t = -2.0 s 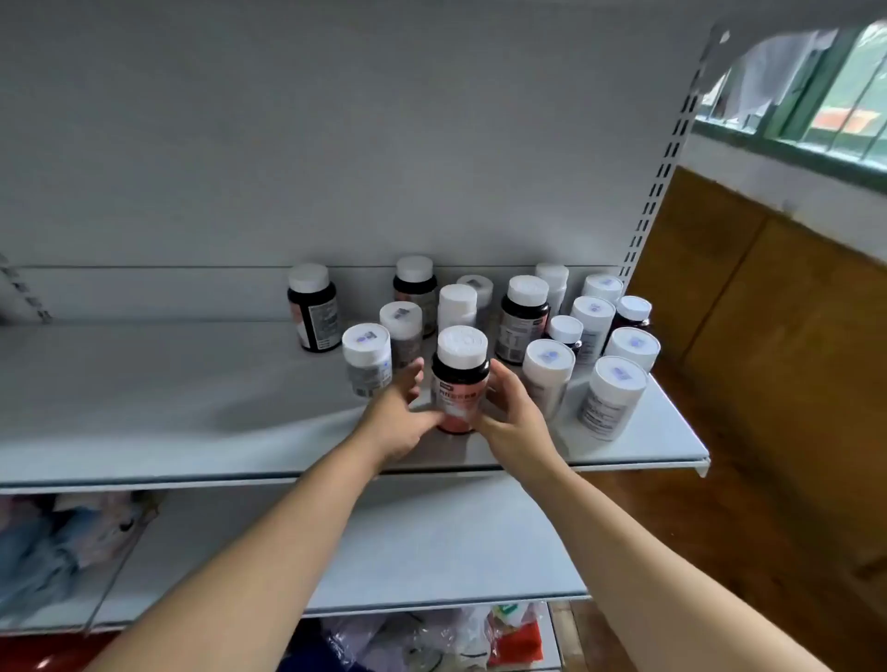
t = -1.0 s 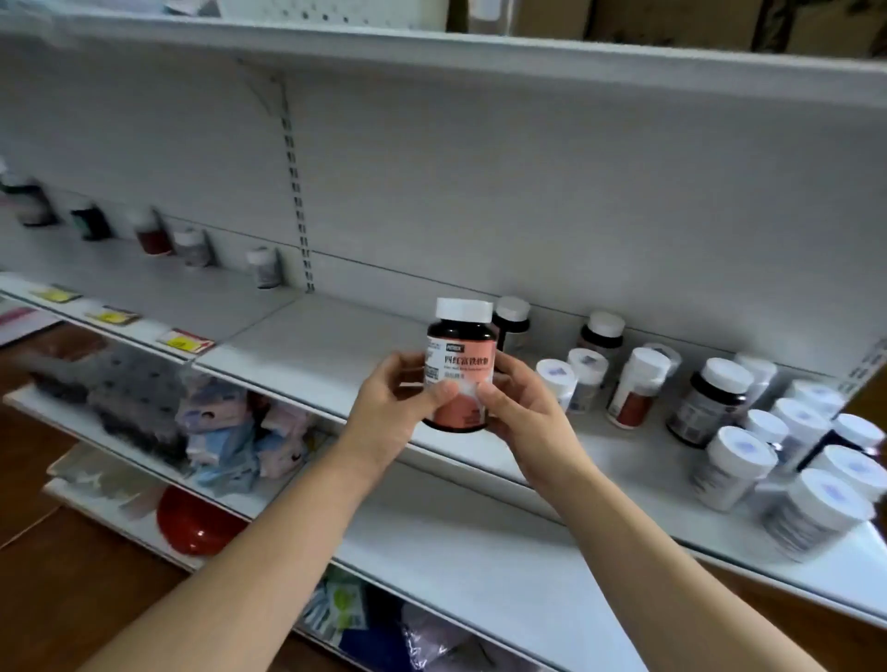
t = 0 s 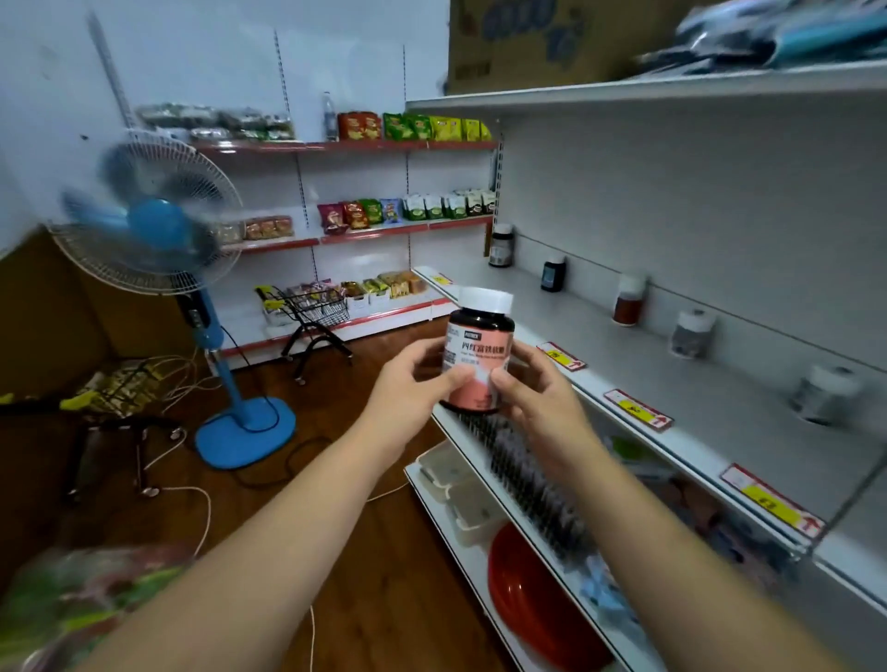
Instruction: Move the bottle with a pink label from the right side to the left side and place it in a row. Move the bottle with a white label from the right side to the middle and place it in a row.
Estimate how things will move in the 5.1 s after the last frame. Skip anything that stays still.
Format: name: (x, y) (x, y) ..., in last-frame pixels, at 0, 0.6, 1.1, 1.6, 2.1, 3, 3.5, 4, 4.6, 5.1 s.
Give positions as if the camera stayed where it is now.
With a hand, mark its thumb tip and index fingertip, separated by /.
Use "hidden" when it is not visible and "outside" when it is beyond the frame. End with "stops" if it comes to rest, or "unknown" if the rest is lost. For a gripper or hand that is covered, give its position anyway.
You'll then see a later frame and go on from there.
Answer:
dark bottle with pink label: (478, 351) (427, 255) (467, 245) (504, 259) (517, 255) stops
left hand: (470, 368)/(461, 335) (417, 256)/(415, 243) (454, 245)/(459, 236) (490, 259)/(497, 253) (496, 262)/(507, 252) (503, 250)/(517, 242) (622, 329)/(652, 316) outside unknown
right hand: (489, 376)/(493, 340) (426, 261)/(434, 245) (453, 252)/(472, 238) (487, 265)/(511, 255) (504, 266)/(526, 256) (518, 252)/(537, 242) (633, 355)/(671, 338) outside unknown

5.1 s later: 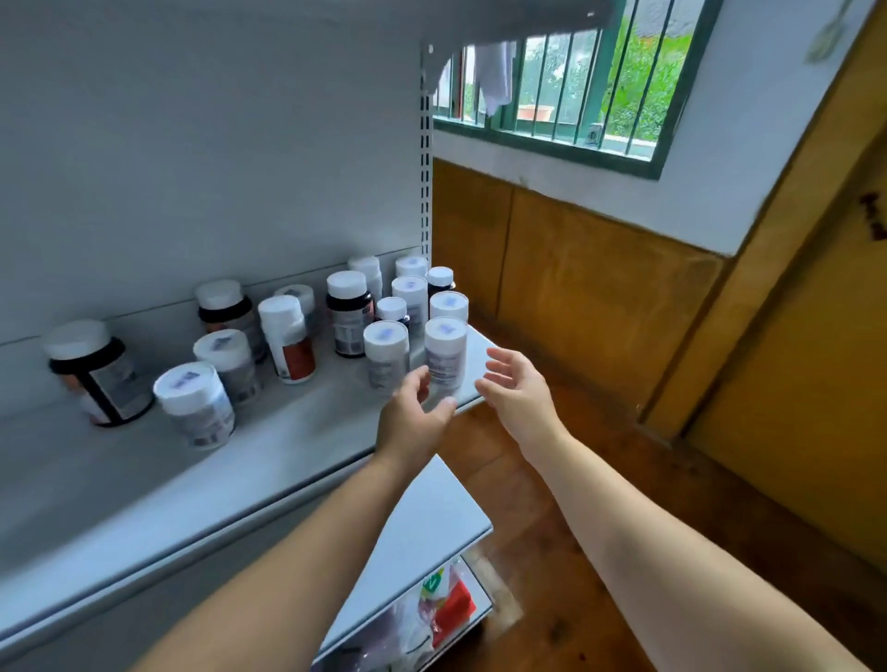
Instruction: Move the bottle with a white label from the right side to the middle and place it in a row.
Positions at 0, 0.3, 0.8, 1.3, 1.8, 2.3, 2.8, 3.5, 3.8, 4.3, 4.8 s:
white bottle with gold-trimmed label: (445, 353) (445, 353) (452, 353) (457, 335) (443, 325) (437, 313) (406, 326) (53, 613) hidden hidden hidden
left hand: (453, 399)/(430, 366) (450, 390)/(423, 367) (456, 372)/(430, 348) (469, 358)/(453, 326) (444, 352)/(437, 326) (430, 321)/(418, 304) (379, 341)/(398, 330) (6, 655)/outside unknown
right hand: (472, 377)/(484, 349) (457, 365)/(467, 334) (453, 369)/(445, 332) (469, 336)/(454, 319) (458, 325)/(440, 307) (453, 319)/(437, 301) (416, 334)/(407, 310) (101, 594)/(60, 563) outside unknown

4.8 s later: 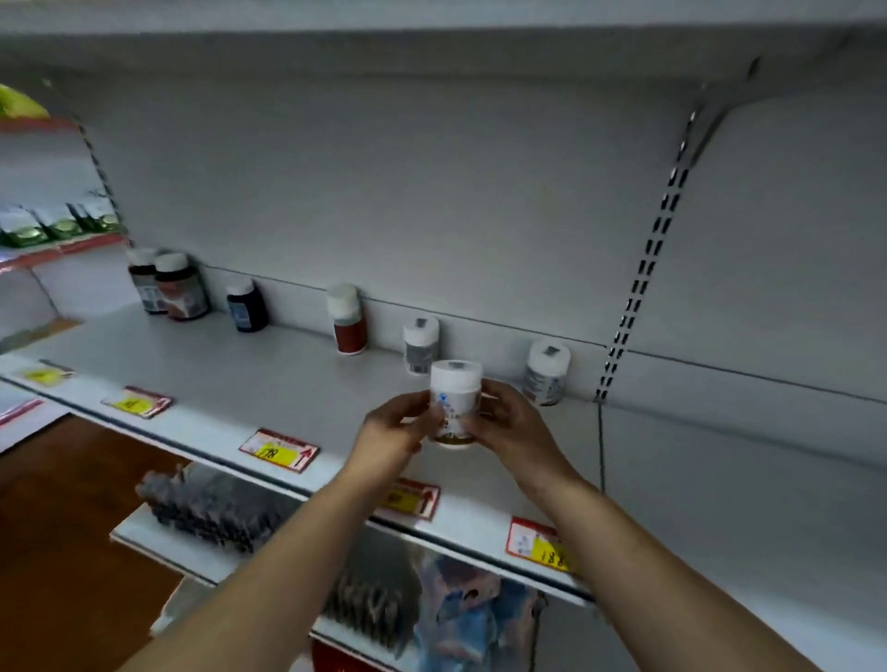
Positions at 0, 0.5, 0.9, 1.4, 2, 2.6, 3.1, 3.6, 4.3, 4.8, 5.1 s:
white bottle with gold-trimmed label: (455, 403) (440, 376) (456, 361) (456, 354) stops
left hand: (441, 406)/(440, 392) (423, 379)/(431, 373) (437, 374)/(446, 364) (436, 379)/(446, 356) (513, 417)/(521, 393) outside outside outside outside outside outside
right hand: (455, 422)/(464, 385) (430, 391)/(450, 363) (447, 383)/(465, 354) (447, 376)/(467, 345) (541, 424)/(557, 400) outside outside outside outside outside outside

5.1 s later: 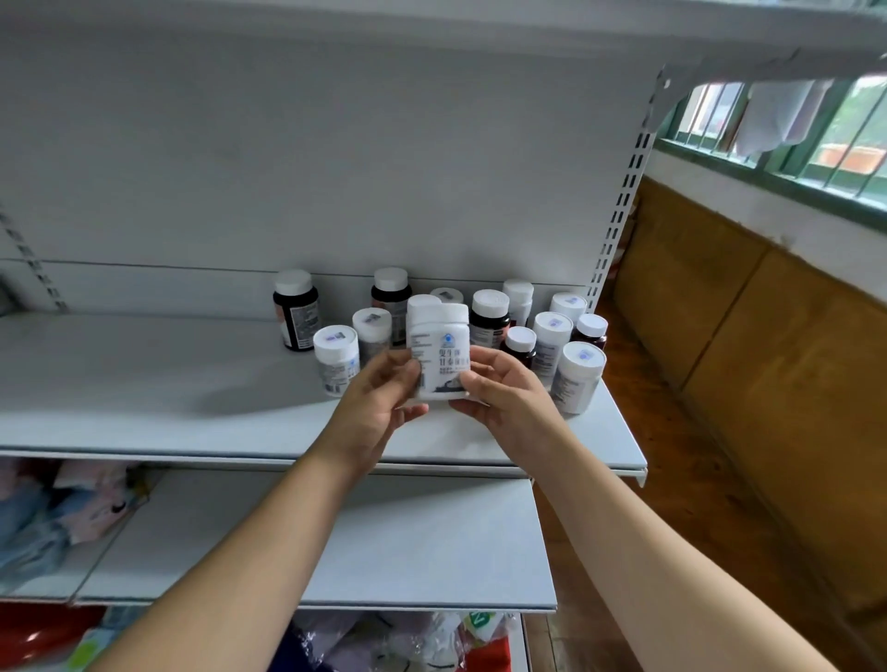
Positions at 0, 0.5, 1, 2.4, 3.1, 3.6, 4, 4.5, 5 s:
white bottle with gray-trimmed label: (439, 352) (428, 356) (399, 366) outside outside (12, 294) stops
left hand: (415, 363)/(428, 356) (412, 360)/(431, 357) (392, 375)/(383, 369) outside outside outside outside outside/(6, 298) (217, 398)/(244, 369)
right hand: (454, 377)/(453, 353) (446, 376)/(446, 341) (422, 384)/(396, 354) outside outside/(2, 294) outside/(31, 286) outside/(40, 285) (1, 312)/(42, 286) (245, 425)/(273, 394)

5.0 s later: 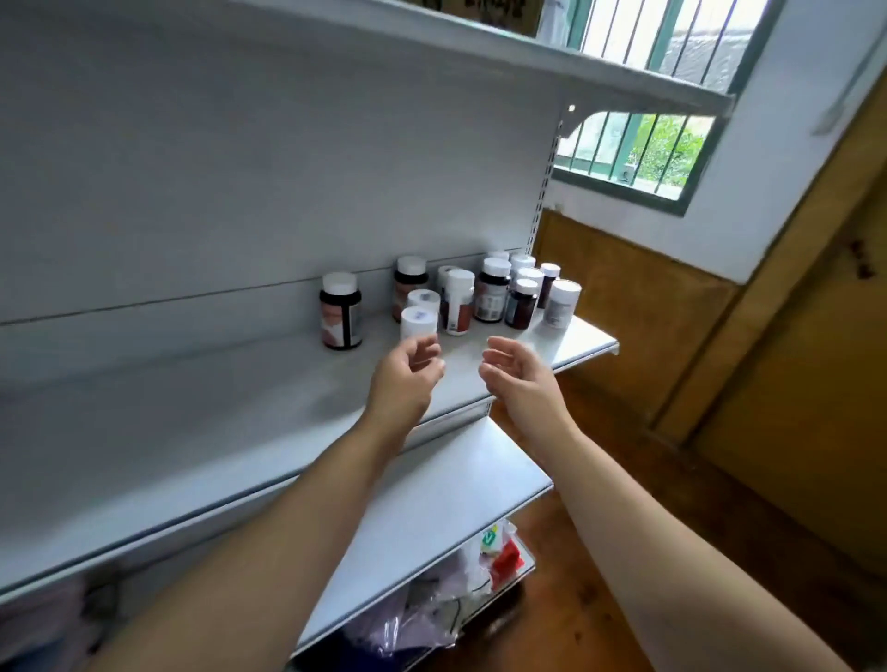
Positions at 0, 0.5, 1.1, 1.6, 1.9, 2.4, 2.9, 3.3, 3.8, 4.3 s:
white bottle with gray-trimmed label: (561, 303) (561, 303) (560, 304) (570, 295) (576, 285) (574, 274) (579, 272) (573, 274) (552, 294) (358, 434)
left hand: (441, 361)/(439, 337) (555, 322)/(549, 309) (564, 319)/(543, 306) (590, 308)/(555, 293) (594, 294)/(577, 281) (572, 281)/(573, 274) (579, 276)/(573, 272) (576, 279)/(565, 278) (565, 302)/(555, 303) (347, 465)/(360, 442)
right hand: (477, 369)/(482, 343) (575, 324)/(579, 311) (572, 313)/(565, 290) (573, 305)/(573, 287) (583, 290)/(572, 280) (582, 282)/(576, 266) (588, 279)/(584, 263) (589, 277)/(573, 266) (556, 301)/(546, 288) (391, 438)/(359, 408)

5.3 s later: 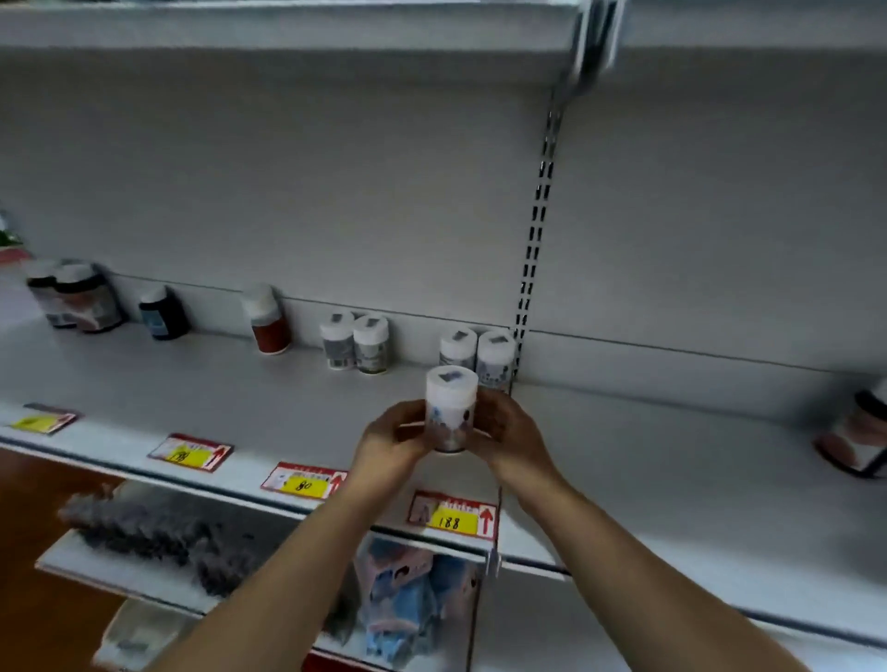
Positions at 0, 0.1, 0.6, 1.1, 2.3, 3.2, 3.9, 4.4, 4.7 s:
white bottle with gray-trimmed label: (450, 409) (443, 395) (438, 376) (445, 372) hidden (750, 431) stops
left hand: (443, 427)/(436, 403) (441, 414)/(432, 393) (447, 401)/(436, 383) (451, 398)/(445, 373) outside outside outside outside outside
right hand: (449, 436)/(463, 392) (440, 421)/(456, 383) (445, 401)/(445, 378) (444, 399)/(459, 370) outside outside outside outside outside

